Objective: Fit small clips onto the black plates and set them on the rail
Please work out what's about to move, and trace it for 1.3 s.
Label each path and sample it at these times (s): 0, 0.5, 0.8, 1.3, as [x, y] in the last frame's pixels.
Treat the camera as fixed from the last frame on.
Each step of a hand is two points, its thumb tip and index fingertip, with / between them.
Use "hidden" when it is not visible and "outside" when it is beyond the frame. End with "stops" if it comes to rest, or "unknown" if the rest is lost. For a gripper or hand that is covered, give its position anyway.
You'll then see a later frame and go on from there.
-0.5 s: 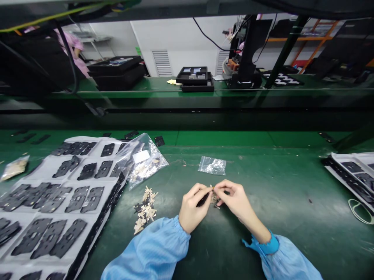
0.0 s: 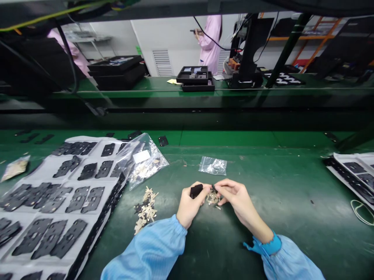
black plastic plate: [197, 191] [195, 194] [195, 181] [199, 181]
left hand: [209, 187]/[212, 189] [200, 188]/[200, 185] [198, 180]/[197, 174] [202, 181]/[199, 174]

